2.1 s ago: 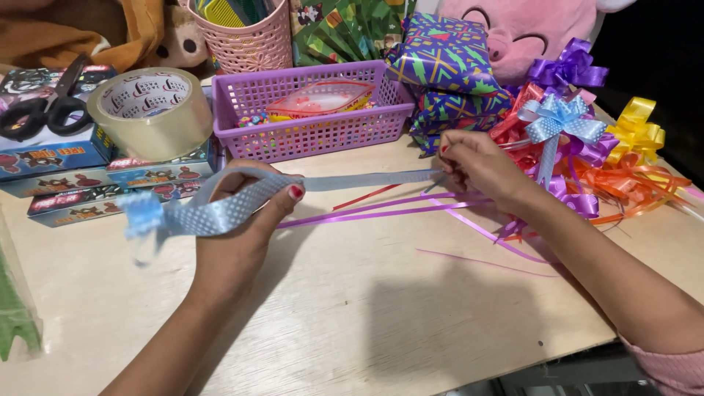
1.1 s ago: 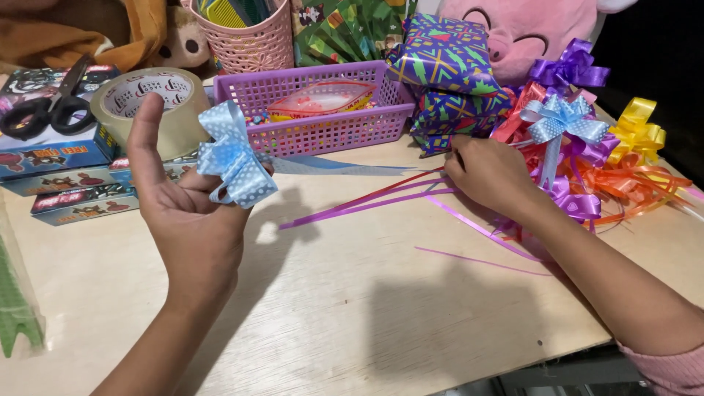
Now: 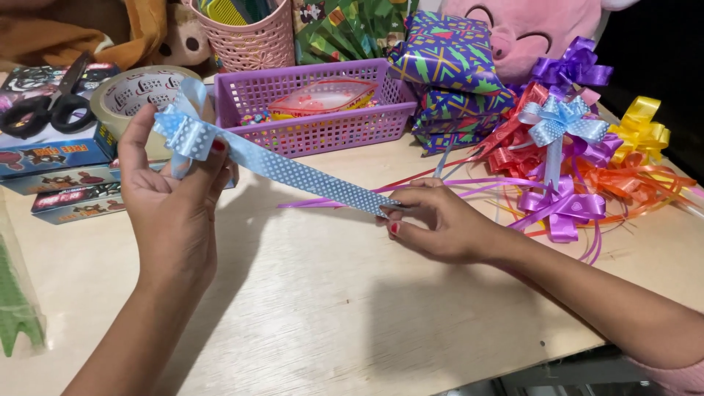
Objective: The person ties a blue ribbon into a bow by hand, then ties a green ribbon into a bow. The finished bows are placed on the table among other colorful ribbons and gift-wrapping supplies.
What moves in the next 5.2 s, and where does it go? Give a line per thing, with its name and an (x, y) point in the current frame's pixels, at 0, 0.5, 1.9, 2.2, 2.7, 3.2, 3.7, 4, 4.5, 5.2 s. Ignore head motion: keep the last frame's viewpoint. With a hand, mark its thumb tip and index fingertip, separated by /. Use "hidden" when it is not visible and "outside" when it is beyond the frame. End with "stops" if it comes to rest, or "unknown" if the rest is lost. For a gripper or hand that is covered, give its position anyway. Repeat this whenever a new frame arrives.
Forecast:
light blue polka-dot ribbon bow: (189, 132) (194, 130) (206, 145) (207, 164) (273, 143) (257, 153) (249, 125) (226, 144) (225, 139) (276, 166)
left hand: (219, 146)/(153, 106) (217, 150)/(140, 107) (242, 158)/(257, 159) (290, 186)/(258, 165) (286, 182)/(252, 159) (303, 193)/(222, 152) (246, 162)/(157, 140) (243, 163)/(148, 121) (233, 163)/(149, 126) (295, 193)/(237, 131)
right hand: (390, 225)/(385, 230) (392, 216)/(397, 235) (394, 216)/(395, 235) (387, 228)/(405, 241) (390, 223)/(396, 232) (391, 222)/(400, 232) (391, 222)/(402, 233) (399, 206)/(410, 220) (390, 223)/(404, 233) (342, 240)/(325, 192)

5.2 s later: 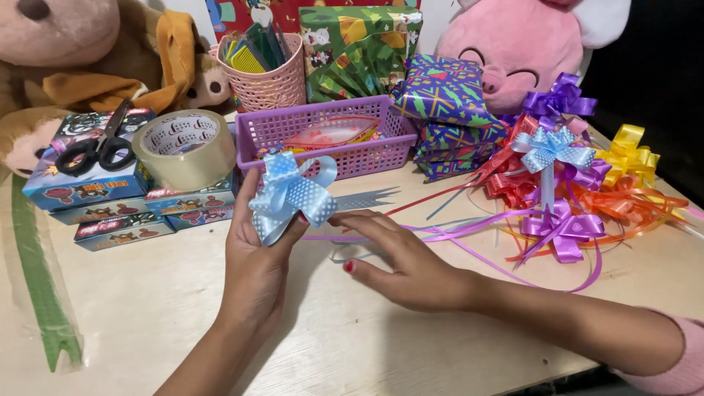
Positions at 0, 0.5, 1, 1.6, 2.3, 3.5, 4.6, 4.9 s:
light blue polka-dot ribbon bow: (292, 196) (308, 207) (322, 220) (331, 231) (326, 219) (319, 219) (280, 194) (264, 191)
left hand: (309, 219)/(257, 166) (328, 230)/(287, 184) (332, 237)/(328, 222) (342, 243)/(343, 223) (331, 236)/(330, 221) (330, 235)/(331, 215) (293, 215)/(287, 208) (289, 217)/(270, 187)
right hand: (350, 262)/(335, 219) (338, 226)/(325, 220) (340, 237)/(329, 235) (339, 254)/(324, 244) (339, 249)/(332, 249) (334, 258)/(323, 251) (322, 266)/(321, 272) (335, 264)/(337, 272)

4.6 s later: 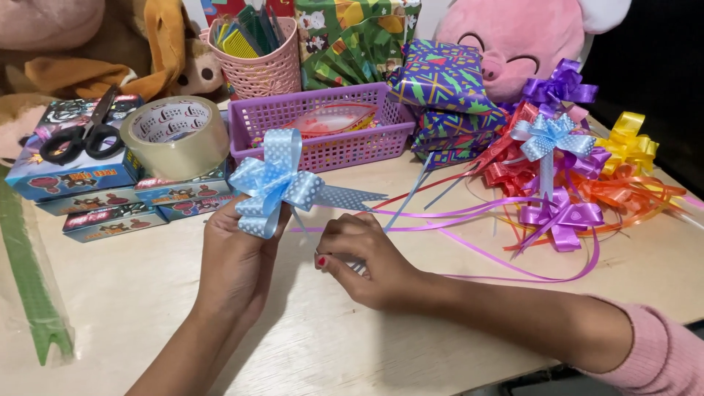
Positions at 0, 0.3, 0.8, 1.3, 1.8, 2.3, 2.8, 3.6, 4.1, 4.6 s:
light blue polka-dot ribbon bow: (275, 184) (249, 183) (260, 189) (310, 215) (491, 182) (552, 138) (575, 109) (617, 153) (630, 148) (630, 148)
left hand: (289, 206)/(282, 199) (284, 207)/(264, 176) (286, 209)/(279, 182) (327, 224)/(330, 204) (476, 191)/(501, 179) (533, 135)/(555, 120) (554, 155)/(568, 113) (496, 197)/(508, 141) (248, 250)/(273, 227) outside
right hand: (319, 258)/(317, 264) (332, 255)/(334, 263) (346, 258)/(353, 270) (391, 209)/(393, 215) (569, 113)/(524, 114) (577, 111)/(568, 99) (609, 83)/(598, 83) (642, 73)/(615, 77) (508, 118)/(488, 112) (99, 361)/(29, 374)

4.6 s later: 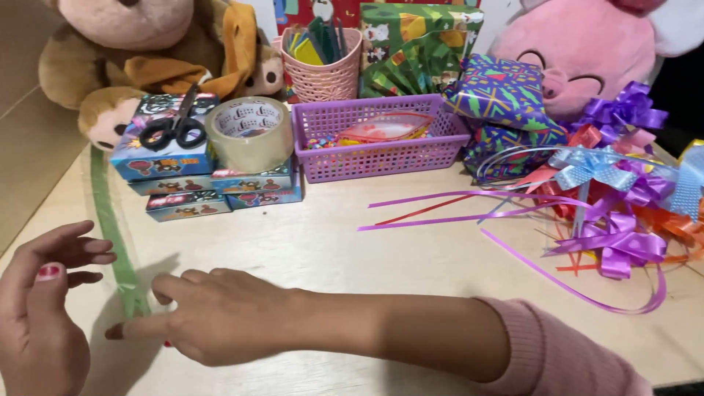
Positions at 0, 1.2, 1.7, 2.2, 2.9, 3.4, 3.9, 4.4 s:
green checkered ribbon: hidden (121, 218) (113, 224) (130, 248) (344, 260) (351, 286) (359, 316) (333, 325)
clear plastic sleeve of green ribbons: (110, 225) (98, 215) (96, 215) (104, 214) (125, 225) (151, 254) stops
left hand: (52, 269)/(89, 229) (148, 295)/(159, 262) (160, 297)/(165, 274) (153, 295)/(159, 281) (76, 273)/(113, 288) (168, 266)/(154, 248) (421, 243)/(425, 250) (403, 243)/(402, 242)
right hand: (172, 331)/(115, 334) (163, 280)/(168, 277) (160, 284)/(194, 283) (207, 304)/(236, 305) (479, 179)/(467, 171) (451, 209)/(441, 177) (426, 234)/(428, 195) (423, 235)/(422, 214)

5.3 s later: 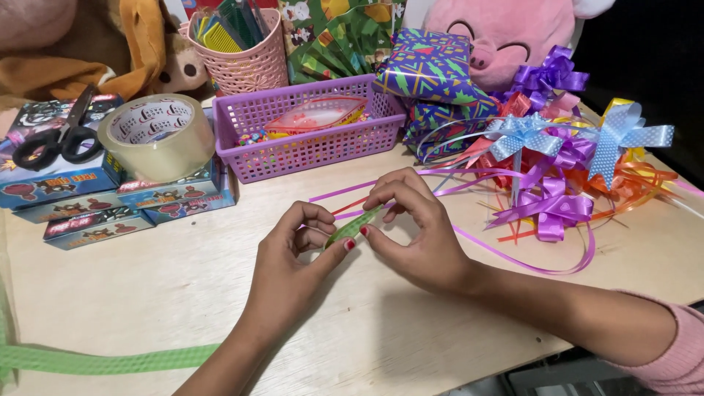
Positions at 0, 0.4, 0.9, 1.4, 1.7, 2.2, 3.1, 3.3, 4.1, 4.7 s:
green checkered ribbon: (192, 356) (193, 357) (190, 358) (188, 359) (187, 360) (186, 361) (164, 363) (163, 363) (167, 364) (161, 375)
left hand: (350, 241)/(334, 228) (346, 235)/(336, 220) (336, 233)/(336, 218) (316, 225)/(324, 212) (322, 221)/(326, 212) (341, 237)/(343, 222) (349, 255)/(359, 241) (345, 250)/(354, 234) (344, 253)/(352, 238) (354, 269)/(350, 271)
right hand: (366, 224)/(364, 207) (364, 217)/(367, 214) (364, 223)/(365, 218) (368, 246)/(375, 249) (371, 287)/(373, 275) (347, 280)/(345, 268) (365, 242)/(366, 246) (368, 243)/(370, 244) (356, 234)/(361, 223) (349, 246)/(354, 240)

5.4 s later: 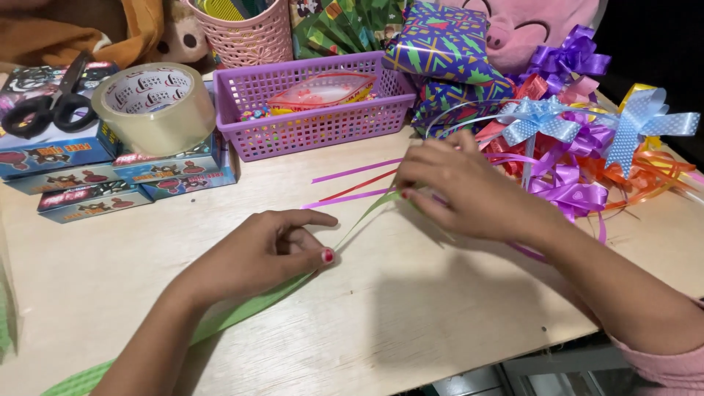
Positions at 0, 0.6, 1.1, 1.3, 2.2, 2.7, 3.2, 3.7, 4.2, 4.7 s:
green checkered ribbon: (264, 299) (431, 226) (441, 224) (369, 103) (353, 189) (361, 187) (374, 147) (391, 130) (400, 127) (411, 126)
left hand: (328, 252)/(342, 230) (322, 330)/(355, 256) (313, 224)/(326, 215) (258, 172)/(259, 153) (206, 149)/(220, 129) (277, 180)/(264, 175) (234, 151)/(213, 179) (239, 152)/(234, 154) (252, 155)/(233, 152) (255, 166)/(209, 117)
right hand: (406, 193)/(401, 196) (538, 75)/(508, 73) (543, 70)/(523, 90) (534, 82)/(524, 104) (501, 126)/(503, 140) (499, 133)/(506, 142) (537, 136)/(526, 139) (559, 117)/(542, 106) (566, 98)/(559, 96) (573, 91)/(570, 81)

